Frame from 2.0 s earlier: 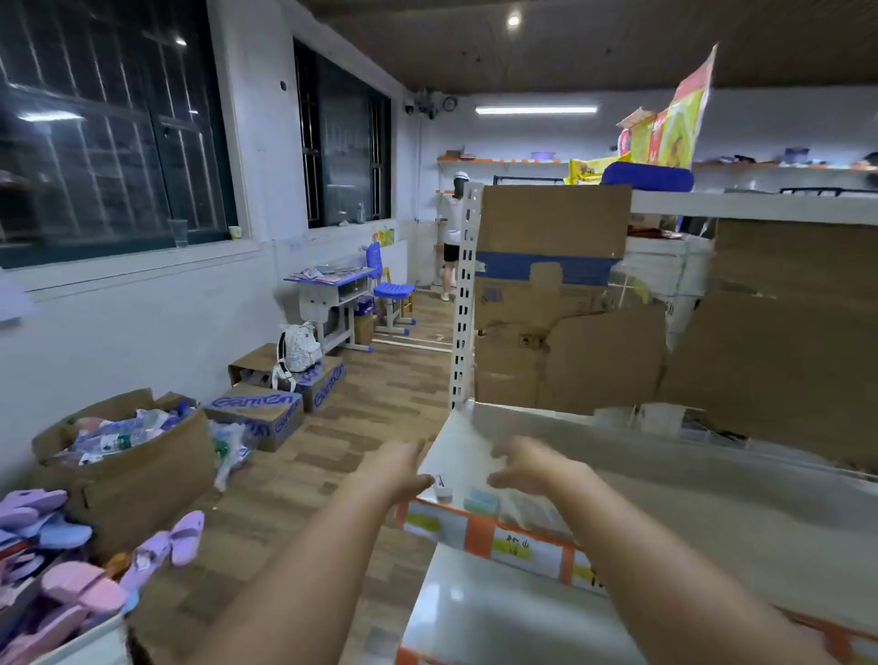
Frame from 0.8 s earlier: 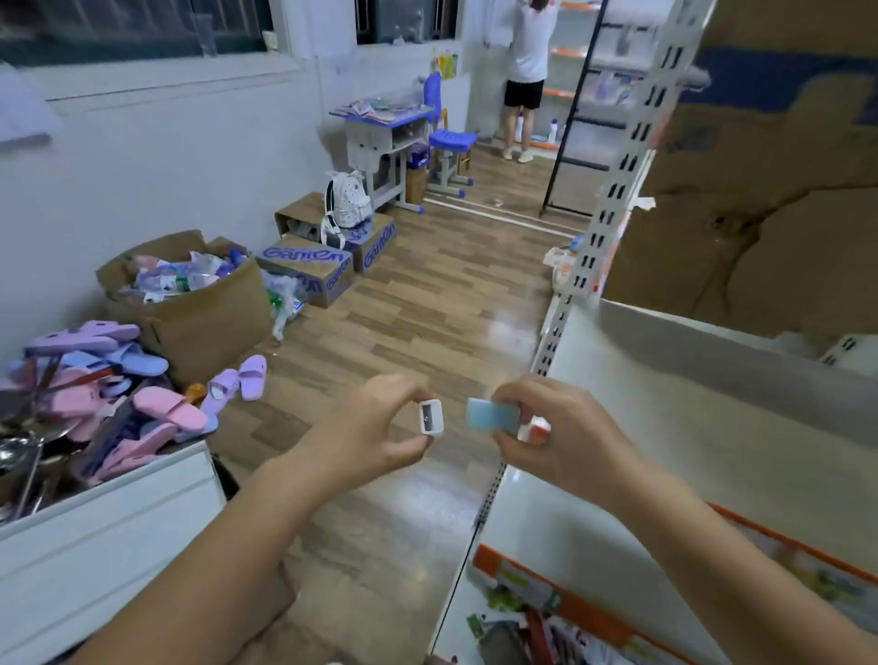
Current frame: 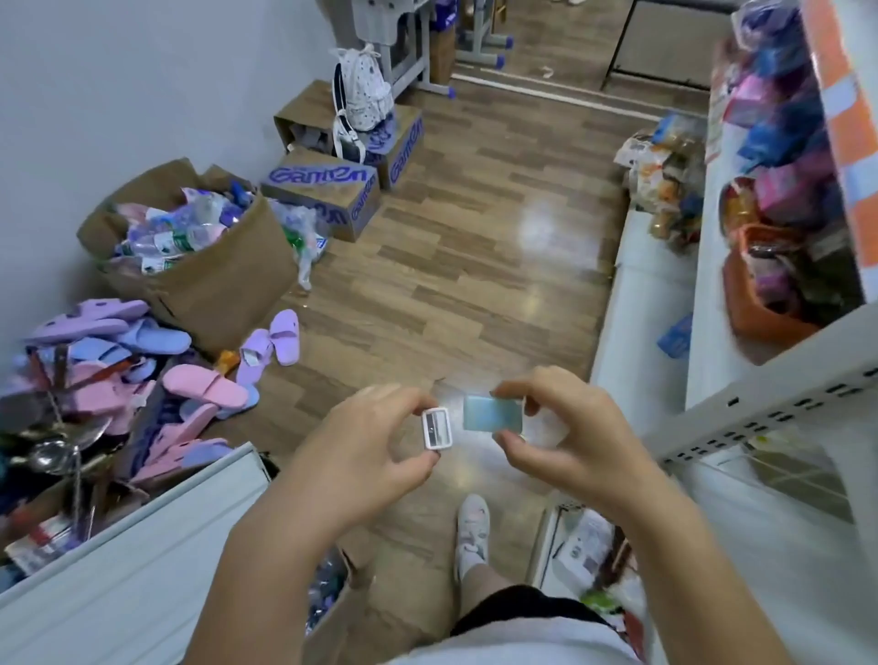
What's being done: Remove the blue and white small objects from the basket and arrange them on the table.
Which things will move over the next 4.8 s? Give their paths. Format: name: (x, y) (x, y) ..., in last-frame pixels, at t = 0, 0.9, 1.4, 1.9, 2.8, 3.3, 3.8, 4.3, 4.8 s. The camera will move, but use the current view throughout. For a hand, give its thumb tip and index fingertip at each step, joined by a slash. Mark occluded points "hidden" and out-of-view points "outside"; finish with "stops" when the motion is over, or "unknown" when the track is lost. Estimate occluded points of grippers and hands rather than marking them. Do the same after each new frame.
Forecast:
white pencil sharpener: (436, 428) (482, 124) (489, 51) (552, 1) outside outside outside outside outside
blue eraser: (492, 414) (518, 128) (527, 49) outside outside outside outside outside outside
left hand: (440, 454)/(447, 416) (484, 125)/(487, 130) (489, 53)/(492, 55) (555, 3)/outside outside outside outside outside outside
right hand: (500, 437)/(491, 404) (518, 137)/(514, 137) (526, 57)/(526, 60) outside/(585, 2) outside outside outside outside outside

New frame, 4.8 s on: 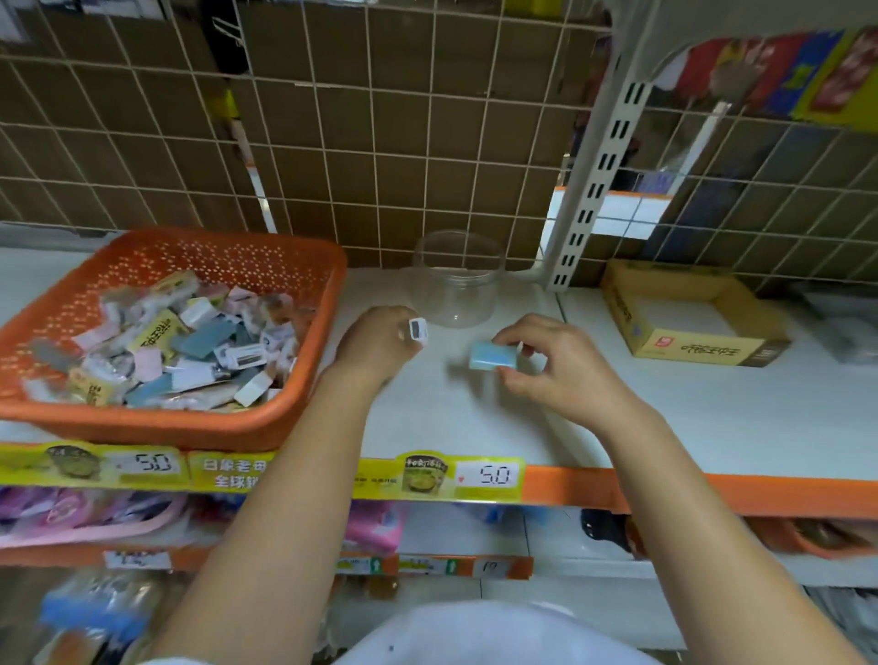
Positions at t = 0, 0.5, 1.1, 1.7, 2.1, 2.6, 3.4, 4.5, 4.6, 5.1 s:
blue eraser: (494, 357) (510, 354) (618, 384) (781, 407) (837, 384) outside outside hidden hidden hidden
left hand: (424, 340)/(420, 334) (415, 343)/(407, 295) (593, 387)/(611, 363) (661, 408)/(659, 383) (728, 402)/(721, 382) (813, 403)/(789, 399) (800, 395)/(788, 375) (207, 381)/(176, 360) (148, 384)/(122, 358) (140, 375)/(158, 331)
right hand: (498, 372)/(490, 343) (514, 369)/(508, 345) (600, 403)/(633, 379) (740, 396)/(785, 389) (805, 376)/(830, 365) outside outside (351, 319)/(325, 304) (298, 313)/(277, 300) (268, 351)/(256, 328)

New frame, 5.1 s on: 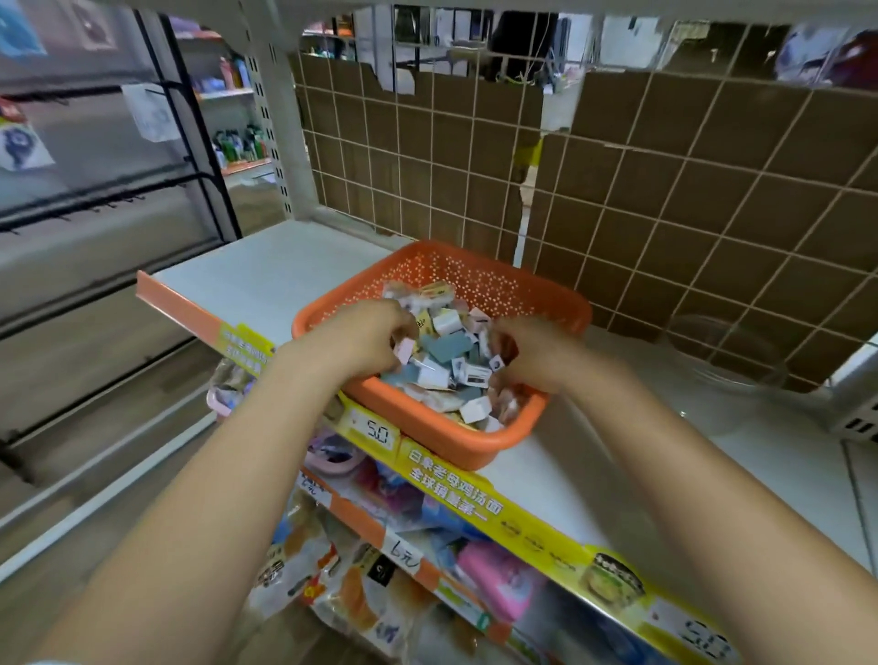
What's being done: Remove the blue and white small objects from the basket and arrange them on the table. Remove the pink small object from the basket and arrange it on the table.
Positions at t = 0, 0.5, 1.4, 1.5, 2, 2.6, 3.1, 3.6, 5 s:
pink pencil sharpener: (405, 350) (472, 369) (652, 421) (643, 423) (603, 409) hidden hidden hidden hidden
pale blue pencil sharpener: hidden (500, 337) (743, 444) (736, 460) (660, 438) hidden hidden hidden hidden
left hand: (395, 359)/(417, 328) (395, 350)/(401, 338) (681, 456)/(667, 401) (667, 456)/(652, 407) (622, 428)/(607, 379) (630, 390)/(633, 363) (558, 318)/(539, 296) (358, 315)/(376, 291) (417, 314)/(401, 250)
right hand: (494, 379)/(491, 354) (510, 333)/(491, 310) (756, 447)/(762, 429) (749, 461)/(745, 452) (664, 431)/(655, 427) (680, 426)/(662, 398) (597, 341)/(580, 320) (489, 318)/(472, 311) (489, 309)/(488, 293)

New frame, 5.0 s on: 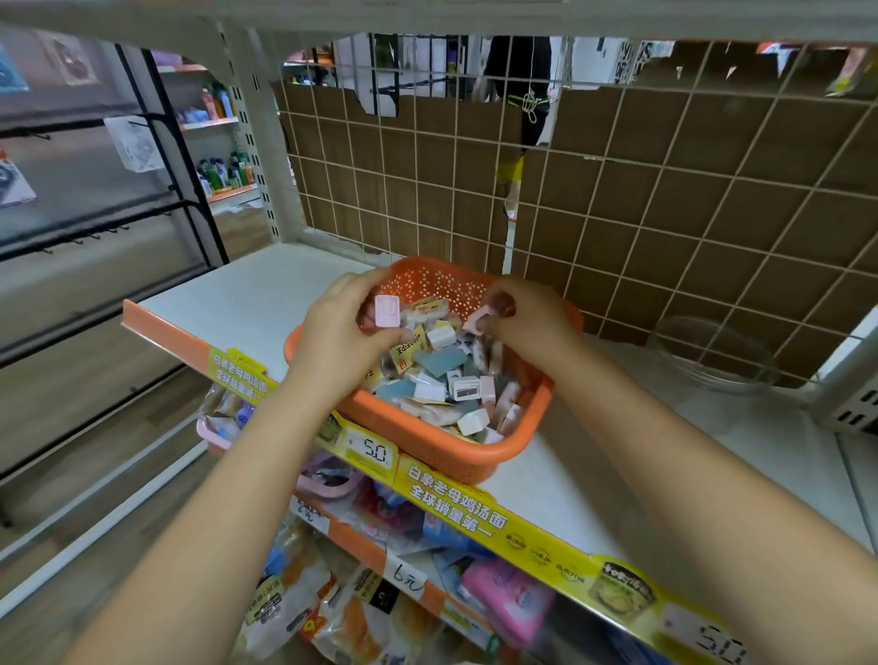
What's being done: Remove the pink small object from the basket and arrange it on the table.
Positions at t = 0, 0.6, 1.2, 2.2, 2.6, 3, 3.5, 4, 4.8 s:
pink pencil sharpener: (387, 311) (599, 353) (586, 409) stops
pink pencil sharpener: (479, 319) (632, 368) (688, 460) (689, 451) stops
blue eraser: (343, 341) (343, 341) (343, 341) (343, 341) (343, 341) (343, 341) hidden hidden (544, 350)
left hand: (410, 329)/(391, 266) (595, 333)/(611, 324) (576, 387)/(570, 381) (606, 415)/(582, 407) (625, 342)/(618, 306) (444, 318)/(432, 297) (349, 330)/(383, 306) (351, 336)/(372, 329) (525, 362)/(536, 328)
right hand: (481, 321)/(479, 305) (635, 355)/(639, 334) (702, 444)/(682, 445) (703, 448)/(696, 443) (691, 381)/(670, 350) (531, 332)/(519, 302) (479, 333)/(454, 323) (476, 328)/(474, 320) (633, 350)/(632, 319)

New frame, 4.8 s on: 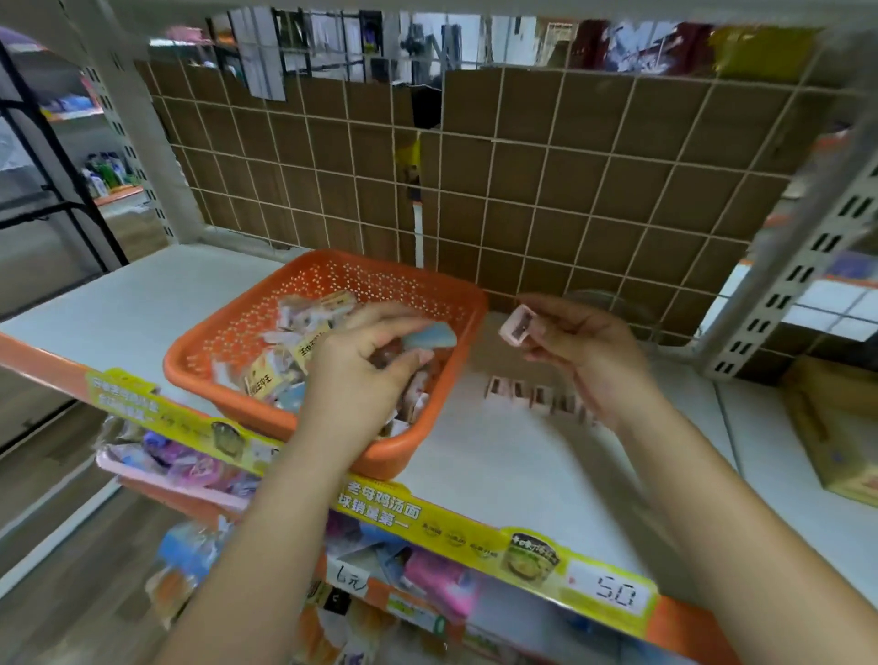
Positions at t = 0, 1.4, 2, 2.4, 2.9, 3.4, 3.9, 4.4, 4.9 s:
pink pencil sharpener: (519, 325) hidden (591, 418) stops
blue eraser: (429, 337) (785, 460) outside outside outside outside stops
blue eraser: (291, 398) (291, 398) (291, 398) (291, 398) (291, 398) (291, 398) (291, 398) (291, 398) (311, 389)
left hand: (422, 351)/(428, 315) (744, 499)/(757, 451) outside outside outside outside (436, 405)/(405, 387) (281, 359)/(286, 348) (294, 395)/(299, 387)
right hand: (525, 328)/(520, 297) (808, 462)/(831, 450) outside outside outside outside (549, 389)/(521, 370) (351, 353)/(349, 346) (373, 350)/(359, 340)

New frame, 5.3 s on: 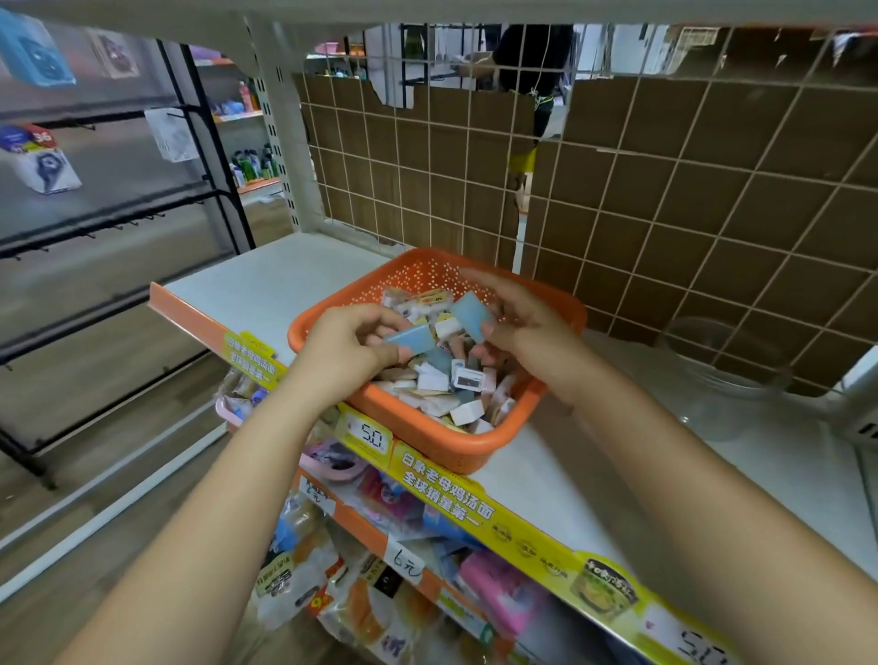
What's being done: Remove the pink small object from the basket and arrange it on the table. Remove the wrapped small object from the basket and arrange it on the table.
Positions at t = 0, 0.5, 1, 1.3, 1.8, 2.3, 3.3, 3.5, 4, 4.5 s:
blue eraser: (410, 341) (591, 382) outside outside outside outside outside outside hidden hidden
blue eraser: (473, 317) (673, 387) outside outside outside outside outside outside hidden hidden
left hand: (407, 354)/(414, 332) (581, 394)/(591, 354) outside outside outside outside outside outside outside (816, 467)/(753, 427)
right hand: (483, 325)/(457, 273) (666, 373)/(676, 341) outside outside unknown

